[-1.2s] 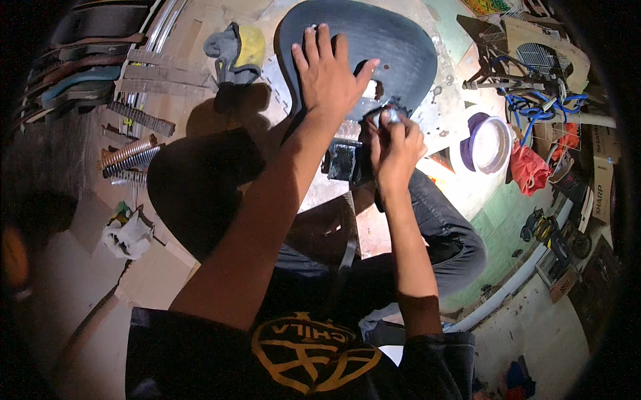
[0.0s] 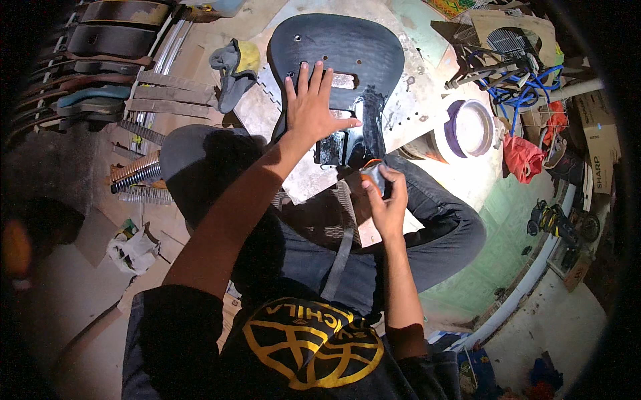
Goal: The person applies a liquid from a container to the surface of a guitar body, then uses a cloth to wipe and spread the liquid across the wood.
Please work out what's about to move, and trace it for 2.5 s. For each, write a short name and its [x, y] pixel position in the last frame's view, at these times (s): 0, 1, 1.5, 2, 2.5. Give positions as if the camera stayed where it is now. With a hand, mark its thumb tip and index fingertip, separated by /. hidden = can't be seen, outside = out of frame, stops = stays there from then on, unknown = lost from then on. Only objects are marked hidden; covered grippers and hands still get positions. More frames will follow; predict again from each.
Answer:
dark gray guitar body: [337, 82] [335, 83] [346, 91] stops
orange sanding block with gray sandpaper: [374, 176] [390, 167] [365, 148] [386, 138] [394, 133]
left hand: [357, 124]/[328, 67] [329, 120]/[297, 86] [358, 86]/[333, 53] stops
right hand: [366, 182]/[380, 171] [388, 163]/[397, 154] [367, 153]/[372, 139] [378, 144]/[387, 135] [379, 143]/[390, 135]

